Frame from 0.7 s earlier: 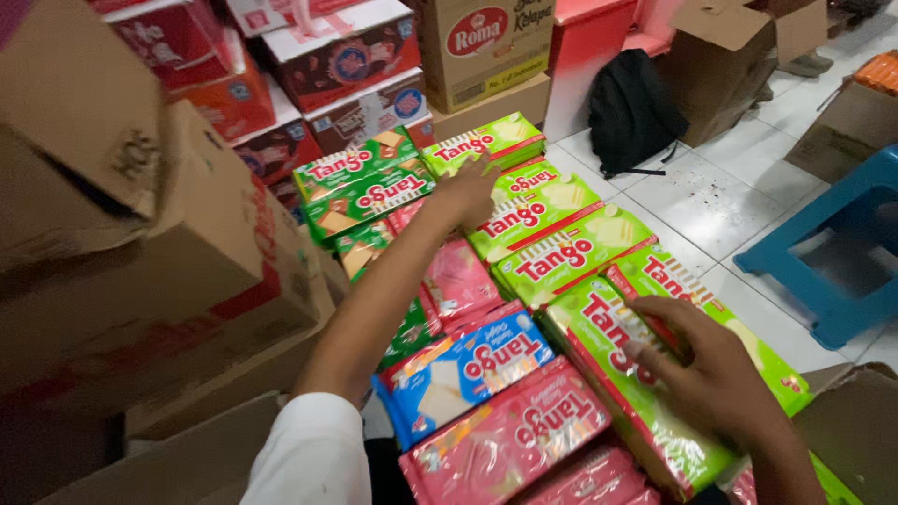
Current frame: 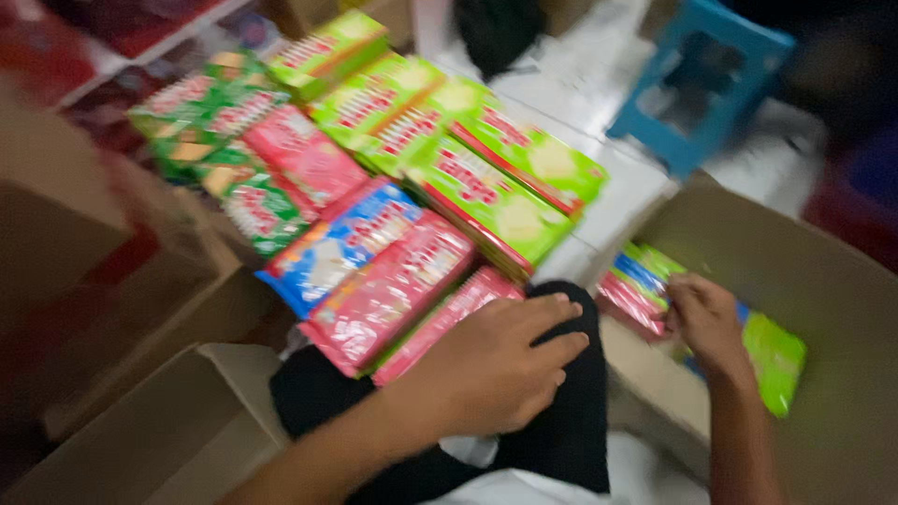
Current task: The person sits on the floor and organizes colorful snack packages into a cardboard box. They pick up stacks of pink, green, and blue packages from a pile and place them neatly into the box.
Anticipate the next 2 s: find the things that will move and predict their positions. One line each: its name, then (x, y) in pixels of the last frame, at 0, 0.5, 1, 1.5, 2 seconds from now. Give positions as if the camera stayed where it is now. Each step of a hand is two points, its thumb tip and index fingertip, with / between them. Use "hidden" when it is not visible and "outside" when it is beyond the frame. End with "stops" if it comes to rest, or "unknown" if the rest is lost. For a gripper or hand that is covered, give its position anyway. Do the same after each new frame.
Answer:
row of green and blue wafer packs: (765, 353) (765, 353) (750, 318) stops
left hand: (557, 379)/(585, 343) (649, 417)/(670, 386) (634, 401)/(630, 406) (640, 416)/(637, 415) (637, 421)/(636, 427)
right hand: (672, 284)/(663, 295) (680, 371)/(674, 360) (666, 363)/(674, 356) (660, 332)/(671, 325) (663, 332)/(673, 322)

